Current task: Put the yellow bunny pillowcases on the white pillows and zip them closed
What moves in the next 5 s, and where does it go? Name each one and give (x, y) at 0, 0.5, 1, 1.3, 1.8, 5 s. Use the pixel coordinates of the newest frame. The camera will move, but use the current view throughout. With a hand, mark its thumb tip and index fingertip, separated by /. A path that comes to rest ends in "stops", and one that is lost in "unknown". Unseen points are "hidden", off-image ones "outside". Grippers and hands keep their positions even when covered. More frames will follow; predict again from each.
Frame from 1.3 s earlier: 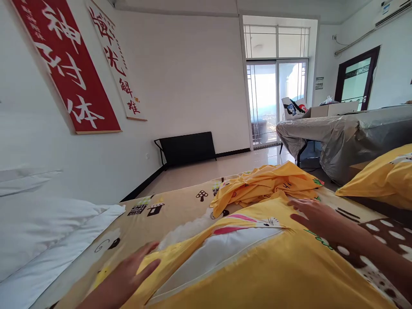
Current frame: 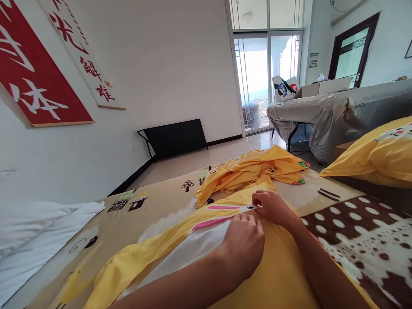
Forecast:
yellow bunny pillowcase: (206, 245) (211, 228) (200, 231) (206, 235) stops
white pillow: (190, 251) (198, 253) (187, 255) (185, 271) (187, 273) (187, 267)
left hand: (258, 242)/(258, 233) (260, 232)/(263, 230) (264, 220)/(268, 217) (266, 218)/(270, 215) (265, 216)/(269, 206) (256, 203)/(250, 195)
right hand: (260, 205)/(256, 208) (255, 203)/(250, 203) (261, 202)/(252, 198) (266, 199)/(259, 196) (257, 199)/(255, 192) (265, 195)/(256, 186)

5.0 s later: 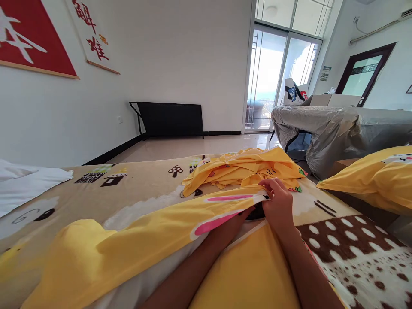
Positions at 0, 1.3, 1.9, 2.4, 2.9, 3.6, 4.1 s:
right hand: (267, 198)/(259, 186) (274, 203)/(258, 190) (265, 202)/(255, 196) (266, 206)/(258, 207) (265, 202)/(256, 200) (262, 201)/(250, 197) (262, 204)/(246, 198)

